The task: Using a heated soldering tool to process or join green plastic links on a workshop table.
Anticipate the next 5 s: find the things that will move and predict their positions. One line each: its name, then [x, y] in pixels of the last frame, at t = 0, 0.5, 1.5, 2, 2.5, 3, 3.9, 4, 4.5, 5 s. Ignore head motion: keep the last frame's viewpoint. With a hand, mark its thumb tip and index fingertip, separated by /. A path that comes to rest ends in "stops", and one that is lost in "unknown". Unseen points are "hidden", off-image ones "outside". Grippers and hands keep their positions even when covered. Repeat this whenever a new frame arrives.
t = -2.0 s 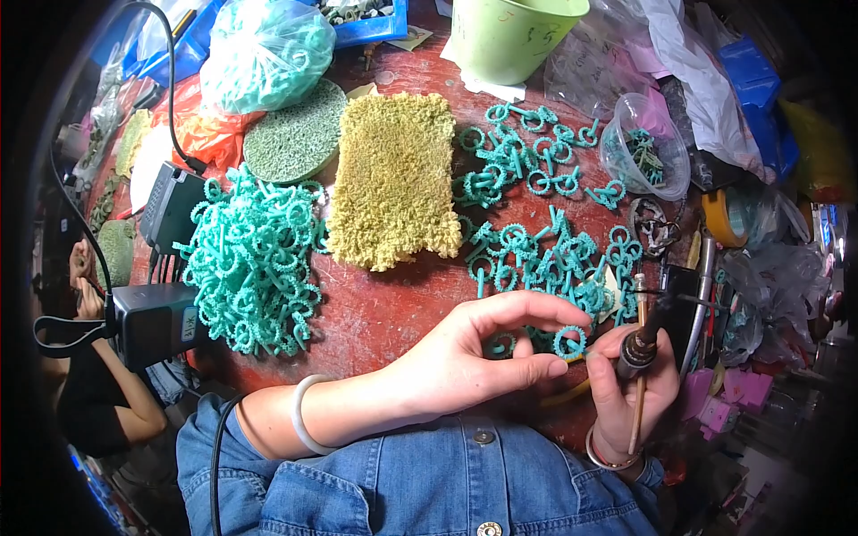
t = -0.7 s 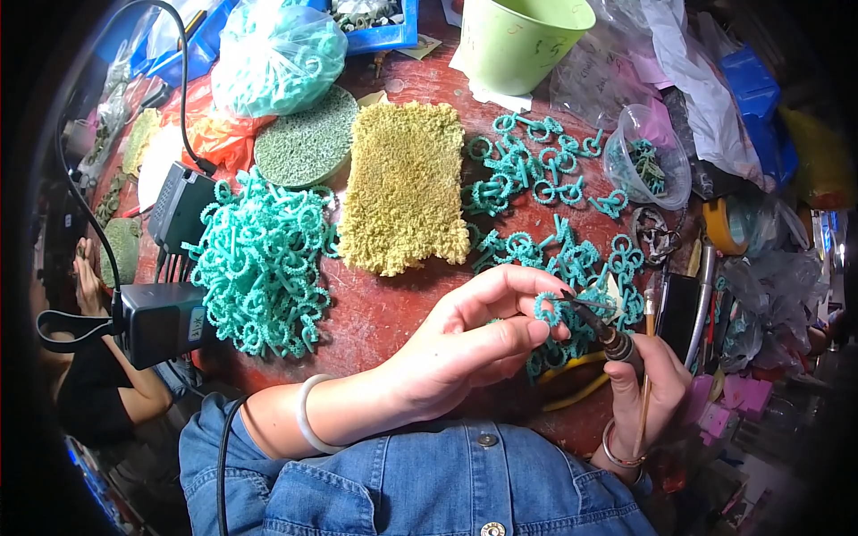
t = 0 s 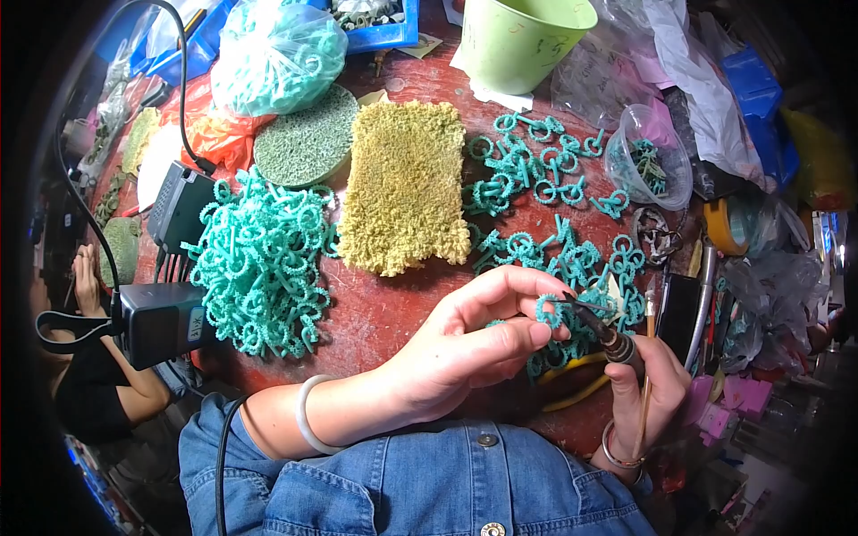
soldering iron: [615, 344] [615, 345] [646, 365] [648, 364] [651, 366] [658, 364] [661, 362] [661, 362] [650, 365] [672, 325]
wooden-handled craft knife: [648, 378] [647, 377] [645, 380] [646, 381] [648, 380] [651, 377] [651, 376] [651, 376] [646, 381] [664, 366]
teal plastic ring with stem: [551, 310] [549, 308] [572, 348] [571, 347] [573, 347] [572, 350] [573, 351] [574, 352] [567, 352] [552, 339]
small bunch of teal plastic rings: [496, 324] [500, 334] [506, 351] [506, 350] [507, 352] [507, 356] [507, 356] [508, 356] [507, 355] [504, 350]
left hand: [540, 334]/[558, 292] [540, 330]/[558, 289] [558, 378]/[580, 330] [562, 374]/[582, 327] [562, 386]/[582, 320] [557, 389]/[584, 328] [560, 387]/[584, 331] [563, 385]/[585, 329] [562, 387]/[582, 332] [551, 366]/[566, 328]
right hand: [596, 365]/[626, 345] [595, 364]/[626, 346] [577, 377]/[614, 352] [583, 369]/[620, 360] [586, 371]/[624, 350] [594, 366]/[628, 362] [595, 368]/[627, 364] [592, 370]/[628, 364] [581, 372]/[623, 350] [614, 333]/[643, 330]

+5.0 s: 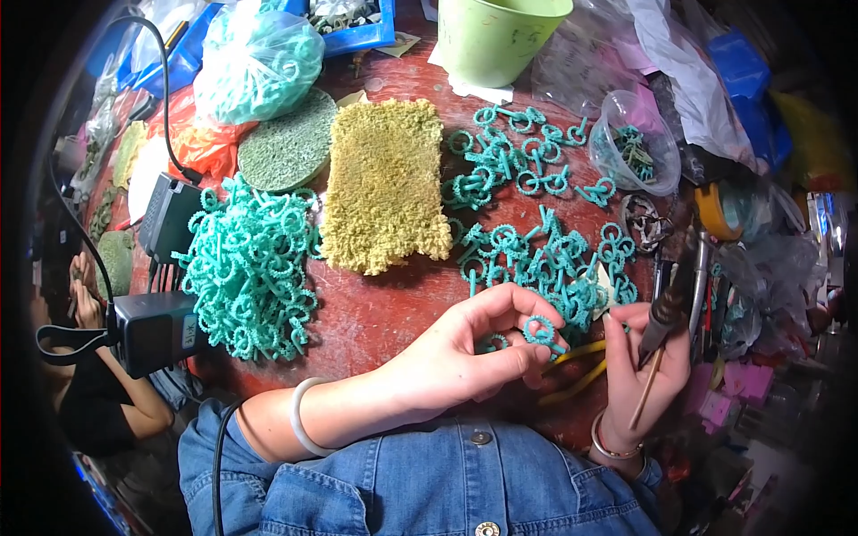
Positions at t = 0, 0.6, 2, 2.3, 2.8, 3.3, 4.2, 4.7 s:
soldering iron: [665, 314] [637, 332] [705, 368] [704, 368] [685, 384] [680, 387] [631, 330] [616, 353]
wooden-handled craft knife: [658, 355] [641, 361] [657, 346] [655, 351] [645, 359] [646, 360] [640, 349] [626, 359]
teal plastic ring with stem: [540, 332] [551, 333] [555, 346] [556, 329] [553, 325] [550, 324] hidden hidden
teal plastic ring with stem: hidden hidden hidden hidden hidden hidden [585, 319] [563, 347]
left hand: [540, 360]/[554, 321] [547, 349]/[565, 326] [555, 361]/[570, 338] [541, 342]/[558, 318] [546, 335]/[554, 309] [545, 334]/[552, 314] [553, 362]/[558, 344] [549, 360]/[553, 338]
right hand: [606, 323]/[635, 319] [581, 338]/[614, 325] [650, 348]/[641, 325] [654, 347]/[645, 336] [634, 356]/[632, 340] [630, 355]/[626, 341] [588, 333]/[620, 315] [567, 367]/[601, 338]

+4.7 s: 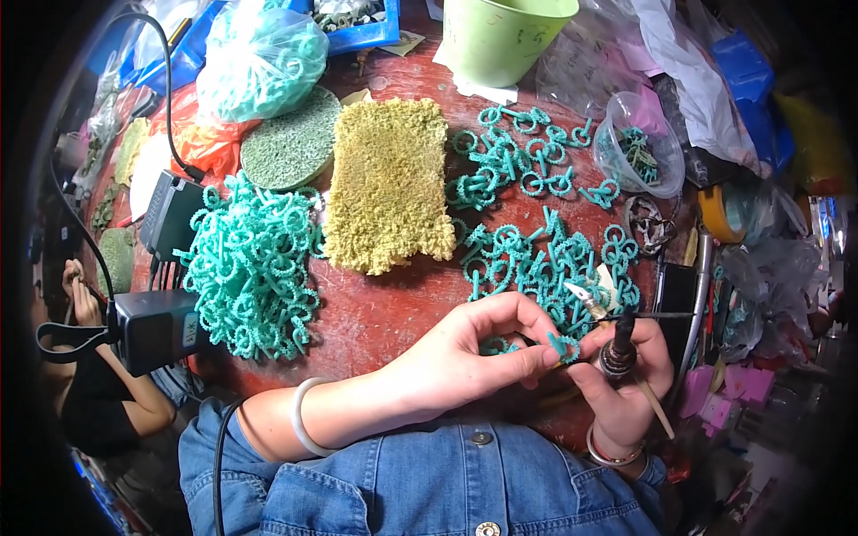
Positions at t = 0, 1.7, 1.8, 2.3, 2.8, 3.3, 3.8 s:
soldering iron: [618, 355] [635, 363] [635, 363] [690, 395] [671, 404] stops
wooden-handled craft knife: [627, 362] [638, 366] [638, 366] [644, 365] [651, 378] stops
right hand: [569, 369]/[603, 340] [576, 373]/[613, 346] [575, 376]/[610, 349] [629, 367]/[628, 348] [617, 370]/[615, 355] stops

